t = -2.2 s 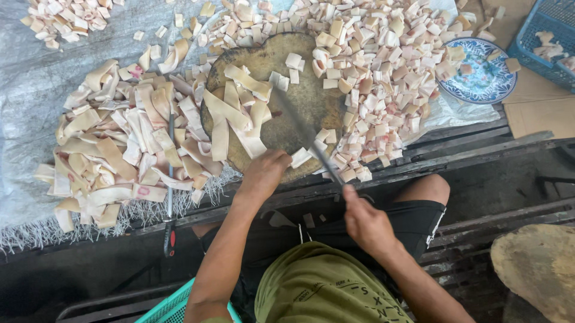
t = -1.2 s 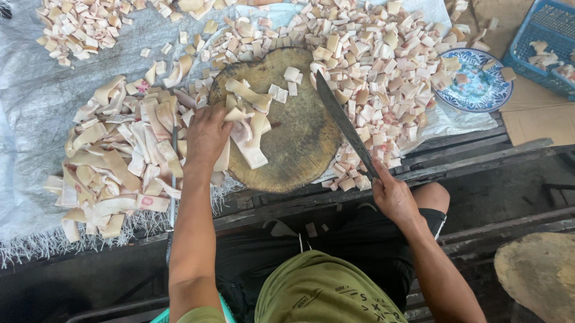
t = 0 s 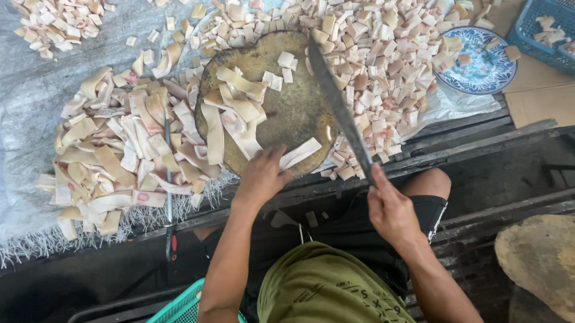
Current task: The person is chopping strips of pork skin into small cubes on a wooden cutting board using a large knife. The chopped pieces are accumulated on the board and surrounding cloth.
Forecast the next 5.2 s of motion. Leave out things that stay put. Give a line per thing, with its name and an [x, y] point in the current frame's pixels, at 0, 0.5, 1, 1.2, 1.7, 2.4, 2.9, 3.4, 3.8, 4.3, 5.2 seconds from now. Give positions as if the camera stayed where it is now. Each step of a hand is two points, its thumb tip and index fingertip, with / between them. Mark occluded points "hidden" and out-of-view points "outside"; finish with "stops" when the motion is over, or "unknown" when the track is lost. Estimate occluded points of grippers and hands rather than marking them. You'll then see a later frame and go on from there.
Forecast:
large machete knife: [341, 109] [344, 102] [334, 106] [313, 141] [315, 137] [314, 156] [349, 122] [389, 88] [355, 94] [338, 111] [314, 142]
pork skin strip: [215, 134] [215, 134] [215, 134] [215, 134] [215, 134] [207, 131] [278, 146] [302, 158] stops
left hand: [288, 171]/[283, 145] [287, 171]/[286, 156] [293, 162]/[290, 158] [293, 162]/[292, 157] [295, 158]/[288, 151] [210, 148]/[202, 134] [249, 155]/[261, 142] [279, 181]/[273, 163] [281, 178]/[278, 161] [287, 173]/[284, 156] [297, 165]/[291, 152]
right hand: [372, 192]/[377, 166] [371, 196]/[378, 174] [361, 198]/[366, 173] [352, 204]/[349, 177] [354, 205]/[354, 178] [358, 217]/[354, 188] [378, 181]/[378, 156] [389, 189]/[401, 169] [379, 195]/[389, 173] [363, 194]/[367, 171] [351, 201]/[349, 180]

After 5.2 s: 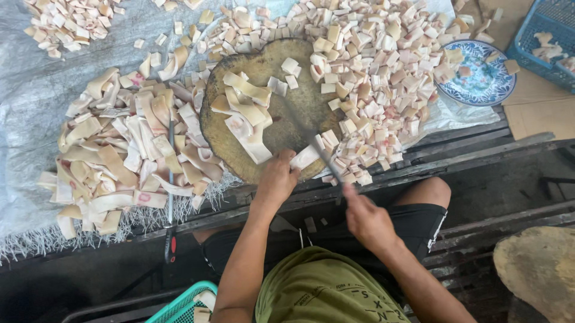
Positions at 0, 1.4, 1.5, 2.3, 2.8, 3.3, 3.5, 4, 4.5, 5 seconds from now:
large machete knife: [314, 144] [310, 153] [308, 170] [336, 125] [353, 99] [319, 138] [322, 121] [333, 106] [339, 101] [339, 107]
wide pork skin strip: [251, 143] [251, 136] [254, 133] [284, 151] [307, 155] [302, 158] stops
left hand: [298, 167]/[292, 154] [258, 148]/[242, 130] [256, 140]/[243, 124] [274, 154]/[274, 136] [291, 176]/[288, 153] [278, 180]/[282, 169] [278, 180]/[284, 167] [284, 178]/[291, 166] [292, 172]/[295, 162] [284, 164]/[285, 155]
right hand: [350, 202]/[348, 181] [355, 218]/[352, 190] [357, 223]/[351, 196] [365, 186]/[366, 163] [367, 191]/[375, 168] [354, 197]/[354, 173] [362, 197]/[363, 169] [368, 202]/[375, 176] [367, 201]/[370, 183] [361, 208]/[364, 182]

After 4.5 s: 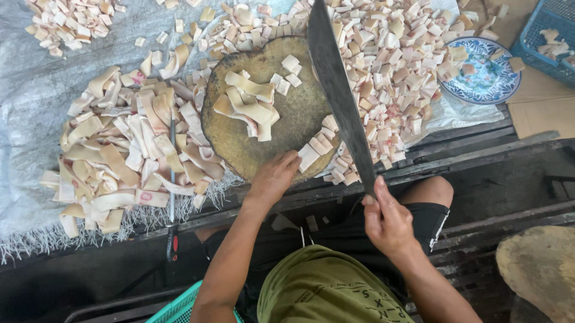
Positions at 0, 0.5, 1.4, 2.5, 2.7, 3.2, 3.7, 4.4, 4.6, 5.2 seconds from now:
large machete knife: [342, 99] [342, 106] [331, 138] [338, 124] [338, 123] [338, 124] [348, 108] [320, 137] [350, 102] [341, 105]
curled pork skin strip: [252, 110] [252, 110] [242, 99] [257, 145] [253, 143] [256, 139] [312, 163] [309, 153] [311, 152] [306, 157]
left hand: [293, 170]/[297, 161] [286, 162]/[287, 154] [235, 103]/[229, 93] [259, 151]/[244, 140] [266, 159]/[256, 152] [255, 146]/[240, 142] [312, 167]/[305, 142] [314, 168]/[296, 151] [315, 165]/[300, 148] [295, 177]/[290, 158]
right hand: [370, 201]/[373, 183] [364, 208]/[368, 183] [370, 196]/[368, 170] [373, 183]/[372, 156] [372, 184]/[371, 156] [370, 182]/[370, 155] [374, 180]/[378, 153] [353, 205]/[350, 176] [378, 196]/[387, 169] [362, 198]/[370, 175]

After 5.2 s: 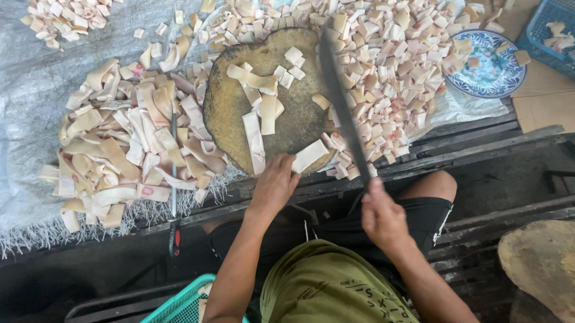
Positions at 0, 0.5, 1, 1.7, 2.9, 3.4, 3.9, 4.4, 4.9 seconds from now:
large machete knife: [344, 103] [327, 143] [311, 148] [338, 148] [359, 106] [362, 93] [350, 105] [312, 146] [319, 169]
pork skin strip: [254, 142] [254, 142] [254, 142] [253, 135] [310, 155] [312, 153] [317, 152] [311, 154] hidden
left hand: [297, 177]/[293, 157] [305, 168]/[303, 152] [301, 174]/[287, 152] [264, 155]/[243, 137] [293, 172]/[290, 160] [300, 168]/[296, 158] [310, 163]/[304, 154] [288, 150]/[274, 132] [254, 121]/[251, 111]
right hand: [365, 198]/[374, 175] [358, 205]/[357, 179] [354, 216]/[348, 189] [380, 207]/[377, 181] [386, 198]/[396, 173] [381, 196]/[393, 173] [372, 198]/[381, 178] [360, 211]/[354, 183] [369, 229]/[363, 199]

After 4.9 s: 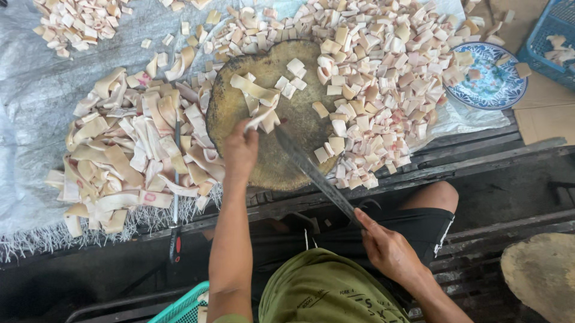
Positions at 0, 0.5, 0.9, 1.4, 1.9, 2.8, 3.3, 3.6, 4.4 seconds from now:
large machete knife: [316, 177] [350, 129] [357, 119] [336, 133] [341, 119] [339, 116] [328, 140] [313, 173] [340, 131]
pork skin strip: [261, 119] [272, 128] [307, 157] [307, 157] [308, 162] [308, 161] [304, 165] hidden hidden
pork skin strip: hidden [265, 121] [265, 121] [265, 121] [265, 121] [265, 121] [265, 121] [264, 123] [253, 113]
left hand: [253, 129]/[250, 119] [254, 137]/[260, 129] [294, 171]/[284, 159] [292, 177]/[289, 162] [298, 174]/[294, 161] [308, 172]/[300, 158] [265, 152]/[261, 140] [248, 127]/[243, 117] [262, 129]/[233, 101]
right hand: [365, 237]/[360, 207] [379, 189]/[381, 163] [383, 192]/[388, 167] [368, 198]/[369, 172] [376, 203]/[380, 178] [372, 208]/[379, 187] [365, 218]/[368, 191] [364, 228]/[358, 202] [374, 190]/[373, 166]

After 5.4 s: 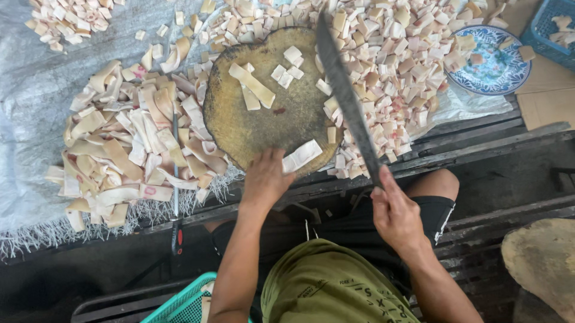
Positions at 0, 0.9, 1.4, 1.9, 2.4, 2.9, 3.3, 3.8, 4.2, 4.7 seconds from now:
large machete knife: [348, 99] [324, 107] [347, 99] [342, 97] [348, 125] [325, 125] [316, 137] [311, 133] [300, 147] [320, 139]
pork skin strip: [301, 156] [301, 151] [318, 142] [305, 148] [305, 148] [301, 153] [300, 155] [295, 155] [294, 153] hidden
left hand: [292, 176]/[280, 153] [298, 170]/[290, 160] [323, 157]/[320, 134] [289, 167]/[284, 151] [293, 167]/[286, 154] [291, 172]/[285, 157] [294, 170]/[288, 157] [299, 167]/[287, 152] [262, 146]/[252, 133] [270, 93]/[242, 88]
right hand: [379, 193]/[387, 170] [367, 195]/[370, 168] [378, 184]/[384, 160] [385, 208]/[393, 186] [379, 198]/[381, 173] [362, 196]/[362, 172] [355, 201]/[352, 175] [355, 203]/[352, 175] [344, 204]/[340, 176] [358, 202]/[356, 173]

